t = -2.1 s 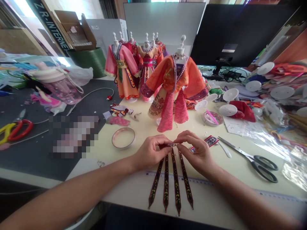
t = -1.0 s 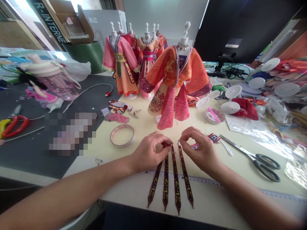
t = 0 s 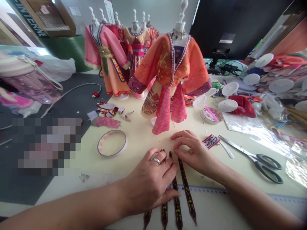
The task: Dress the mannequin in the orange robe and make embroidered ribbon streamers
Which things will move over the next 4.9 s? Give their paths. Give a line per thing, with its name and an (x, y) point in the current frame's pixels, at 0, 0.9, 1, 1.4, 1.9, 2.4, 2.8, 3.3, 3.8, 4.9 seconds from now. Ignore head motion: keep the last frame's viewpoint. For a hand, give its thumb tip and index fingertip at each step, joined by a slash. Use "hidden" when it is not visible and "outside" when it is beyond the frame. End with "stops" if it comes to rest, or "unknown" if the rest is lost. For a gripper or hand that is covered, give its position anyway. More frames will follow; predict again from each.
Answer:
small white tape piece: (174, 151) (169, 154) (169, 154) (169, 154) (169, 154) (169, 154) hidden hidden hidden (170, 153)
left hand: (179, 194)/(179, 166) (179, 193)/(178, 165) (179, 193)/(178, 165) (179, 193)/(178, 165) (179, 193)/(178, 165) (181, 193)/(175, 161) (182, 197)/(175, 161) (182, 197)/(175, 161) (182, 196)/(176, 160) (166, 153)/(173, 149)
right hand: (179, 149)/(176, 153) (176, 151)/(173, 156) (176, 151)/(173, 156) (175, 150)/(173, 156) (174, 150)/(173, 156) (175, 150)/(173, 155) (175, 149)/(173, 153) (175, 148)/(174, 150) (173, 149)/(173, 148) (182, 145)/(174, 144)

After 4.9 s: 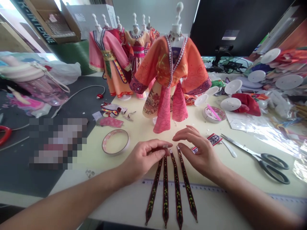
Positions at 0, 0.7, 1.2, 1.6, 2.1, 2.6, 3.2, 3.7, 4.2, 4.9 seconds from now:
small white tape piece: (166, 146) (169, 150) (170, 151) (170, 152) (175, 145) (168, 145) (166, 144) (166, 146) (165, 149) (164, 150)
left hand: (167, 151)/(173, 147) (172, 159)/(182, 151) (172, 159)/(180, 151) (172, 159)/(180, 152) (163, 150)/(168, 138) (160, 174)/(168, 162) (171, 186)/(171, 161) (172, 189)/(169, 160) stops
right hand: (182, 144)/(174, 143) (178, 150)/(171, 150) (178, 151)/(173, 152) (177, 150)/(174, 152) (178, 145)/(178, 148) (171, 145)/(171, 148) (171, 145)/(169, 149) (170, 146)/(169, 150) stops

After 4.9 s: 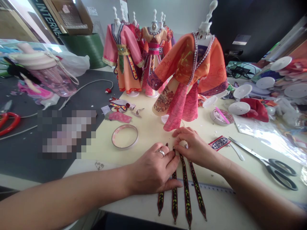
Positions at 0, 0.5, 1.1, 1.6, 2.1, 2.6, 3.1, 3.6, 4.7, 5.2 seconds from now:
left hand: (183, 187)/(180, 157) (183, 187)/(180, 157) (182, 185)/(179, 155) (182, 187)/(179, 154) (183, 190)/(179, 155) (183, 190)/(180, 155) (183, 190)/(180, 155) (183, 191)/(180, 156) (182, 184)/(180, 154) (179, 173)/(181, 156)
right hand: (178, 145)/(177, 150) (178, 145)/(177, 149) (178, 145)/(176, 149) (178, 145)/(175, 147) (178, 143)/(175, 141) (178, 144)/(175, 141) (178, 144)/(175, 141) (178, 144)/(175, 140) (184, 146)/(178, 142) (184, 145)/(179, 142)

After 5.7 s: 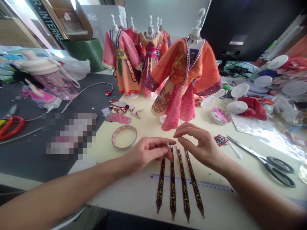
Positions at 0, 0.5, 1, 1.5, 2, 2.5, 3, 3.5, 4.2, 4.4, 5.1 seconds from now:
small white tape piece: (168, 145) (170, 144) (171, 143) (173, 141) (173, 141) (170, 141) (165, 142) stops
left hand: (170, 149)/(177, 144) (171, 160)/(182, 145) (170, 158)/(180, 142) (165, 144)/(167, 141) (168, 165)/(165, 158) (167, 168)/(165, 156) (167, 169)/(165, 157) (167, 169)/(165, 157) (166, 169)/(164, 157) (167, 168)/(164, 157) (169, 172)/(163, 157)
right hand: (179, 138)/(175, 140) (178, 144)/(170, 145) (175, 144)/(172, 147) (178, 140)/(179, 144) (176, 141)/(177, 144) (174, 141)/(172, 144) (170, 140)/(169, 144) stops

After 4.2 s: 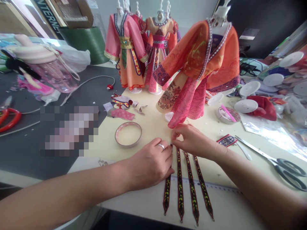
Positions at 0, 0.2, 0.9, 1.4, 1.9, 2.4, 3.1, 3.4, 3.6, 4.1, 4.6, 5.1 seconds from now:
left hand: (174, 169)/(171, 156) (175, 168)/(171, 156) (177, 173)/(170, 156) (177, 174)/(173, 154) (179, 178)/(174, 154) (180, 179)/(174, 154) (180, 170)/(179, 152) (178, 158)/(179, 152) (178, 158)/(179, 150) (190, 152)/(190, 144) (193, 143)/(204, 138) (194, 144)/(207, 129)
right hand: (177, 139)/(175, 144) (177, 139)/(175, 143) (177, 140)/(174, 142) (178, 139)/(174, 141) (176, 138)/(174, 139) (176, 138)/(173, 138) (201, 143)/(197, 146) (200, 146)/(197, 147) (202, 148)/(198, 147) (201, 147)/(197, 143) (208, 141)/(202, 137) (213, 136)/(206, 134)

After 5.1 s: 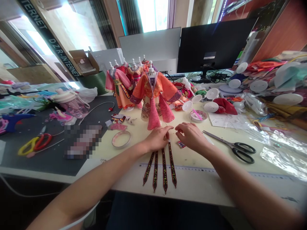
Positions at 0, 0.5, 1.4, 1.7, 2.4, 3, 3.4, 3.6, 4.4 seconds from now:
left hand: (166, 139)/(175, 128) (168, 135)/(167, 120) (168, 130)/(167, 124) (167, 130)/(166, 126) (162, 126)/(162, 123) (162, 127)/(164, 125) stops
right hand: (179, 132)/(176, 132) (177, 132)/(172, 133) (170, 132)/(169, 134) (170, 132)/(171, 134) (194, 110)/(194, 112) (204, 114)/(203, 113) (201, 114)/(203, 114) (202, 114)/(203, 114) (204, 115)/(203, 114)

